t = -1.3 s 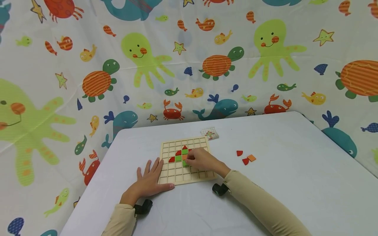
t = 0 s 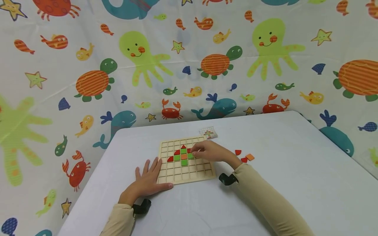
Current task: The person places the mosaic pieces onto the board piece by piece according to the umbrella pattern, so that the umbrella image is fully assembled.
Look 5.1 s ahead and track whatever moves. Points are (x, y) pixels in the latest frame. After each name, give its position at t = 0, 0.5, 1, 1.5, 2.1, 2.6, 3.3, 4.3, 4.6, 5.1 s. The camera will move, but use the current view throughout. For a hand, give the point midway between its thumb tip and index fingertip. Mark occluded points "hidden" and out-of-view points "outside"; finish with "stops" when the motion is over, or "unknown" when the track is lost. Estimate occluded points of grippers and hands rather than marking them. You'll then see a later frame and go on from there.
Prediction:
orange square tile: (250, 157) (250, 157) (250, 157) (250, 157) (250, 157) (247, 150) (242, 140) (229, 131) (223, 132) (211, 140)
right hand: (188, 155) (203, 145) (224, 145) (245, 155) (248, 156) (243, 150) (236, 143) (227, 129) (220, 131) (206, 139)

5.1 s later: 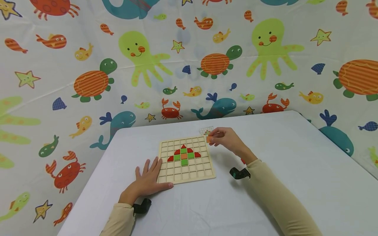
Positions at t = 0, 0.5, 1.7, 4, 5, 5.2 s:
orange square tile: (210, 139) (194, 154) (185, 169) stops
right hand: (206, 138) (190, 152) (182, 168) (230, 150) (234, 153) (233, 153)

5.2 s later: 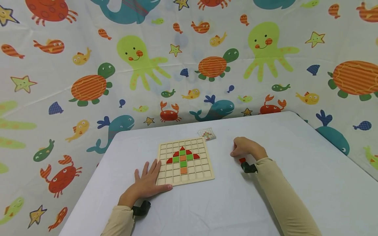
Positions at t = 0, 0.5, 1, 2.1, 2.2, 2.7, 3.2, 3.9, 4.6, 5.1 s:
red quarter-circle tile: (234, 148) (233, 145) (228, 141) (209, 150) (207, 151) (197, 159) (188, 169) (184, 177) stops
right hand: (231, 154) (228, 152) (222, 146) (205, 149) (204, 150) (193, 158) (185, 167) (182, 176) (182, 180) (184, 177)

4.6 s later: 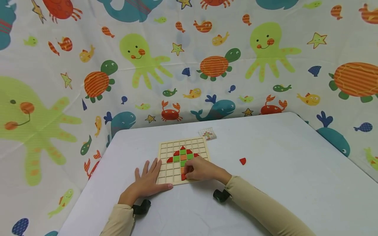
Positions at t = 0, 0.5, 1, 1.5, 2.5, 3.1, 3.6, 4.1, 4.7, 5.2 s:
red quarter-circle tile: (243, 161) (243, 161) (243, 161) (243, 161) (243, 161) (242, 160) (236, 157) (234, 156) (234, 156) (227, 152)
right hand: (182, 178) (184, 175) (193, 163) (211, 153) (238, 155) (237, 157) (230, 154) (228, 155) (227, 154) (221, 151)

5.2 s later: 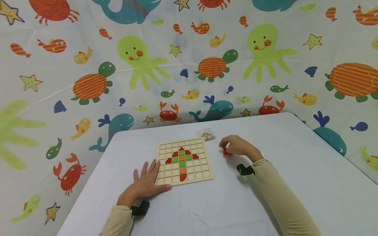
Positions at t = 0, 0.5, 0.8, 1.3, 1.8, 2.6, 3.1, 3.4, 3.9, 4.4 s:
red quarter-circle tile: (226, 152) (216, 153) (210, 154) (198, 159) (183, 162) (175, 174) (176, 178) (177, 178) (175, 175) (175, 174)
right hand: (220, 151) (212, 150) (207, 152) (193, 158) (178, 162) (169, 174) (171, 178) stops

